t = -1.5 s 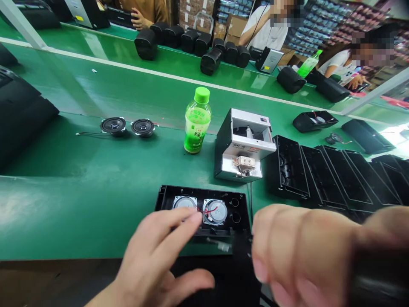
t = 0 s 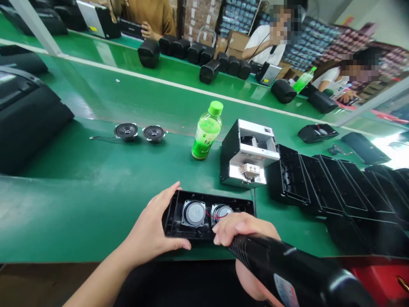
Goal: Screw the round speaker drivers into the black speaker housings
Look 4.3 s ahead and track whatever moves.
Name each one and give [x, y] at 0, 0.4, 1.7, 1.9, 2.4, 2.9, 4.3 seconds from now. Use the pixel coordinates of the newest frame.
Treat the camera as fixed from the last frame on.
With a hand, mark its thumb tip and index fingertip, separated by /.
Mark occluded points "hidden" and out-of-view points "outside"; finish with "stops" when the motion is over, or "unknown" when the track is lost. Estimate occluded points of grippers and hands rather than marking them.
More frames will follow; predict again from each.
black electric screwdriver: hidden hidden [366, 128] [353, 121] [336, 162] [283, 156] [240, 170]
left hand: [191, 243]/[177, 184] [179, 237]/[173, 181] [187, 219]/[198, 203] [189, 219]/[199, 204] [191, 221]/[198, 207] [194, 223]/[198, 207] [191, 219]/[196, 207]

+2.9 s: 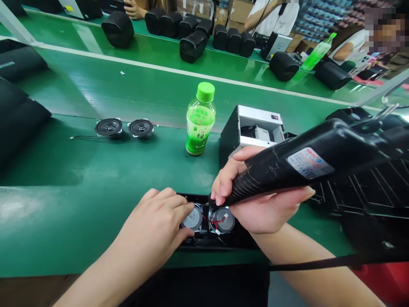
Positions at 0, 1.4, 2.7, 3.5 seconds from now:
black electric screwdriver: [300, 162] [236, 177] outside hidden
black speaker housing with drivers: [208, 222] [200, 217] [203, 221] [206, 217]
right hand: [328, 184]/[239, 161] [232, 222]/[212, 182] outside/[331, 114] unknown

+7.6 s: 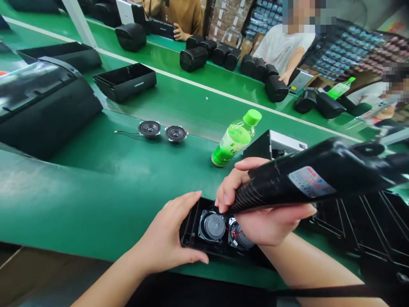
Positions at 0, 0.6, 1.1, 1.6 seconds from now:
black electric screwdriver: [300, 177] [273, 192] [251, 186] [239, 178]
black speaker housing with drivers: [225, 232] [229, 236] [228, 232] [209, 227]
left hand: [208, 266]/[201, 195] [210, 268]/[202, 196] [208, 266]/[202, 196] [203, 247]/[198, 194]
right hand: [335, 214]/[240, 167] [284, 226]/[223, 178] [253, 218]/[213, 181] [231, 214]/[217, 183]

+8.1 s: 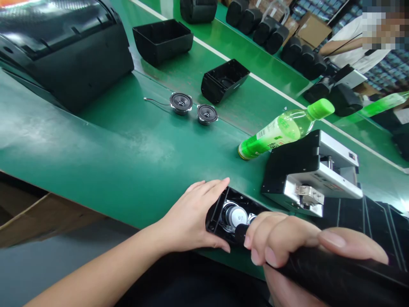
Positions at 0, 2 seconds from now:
black electric screwdriver: [332, 277] outside
black speaker housing with drivers: [244, 222] [254, 229]
left hand: [234, 251]/[231, 180] [228, 256]/[217, 177]
right hand: [279, 242]/[322, 245] outside

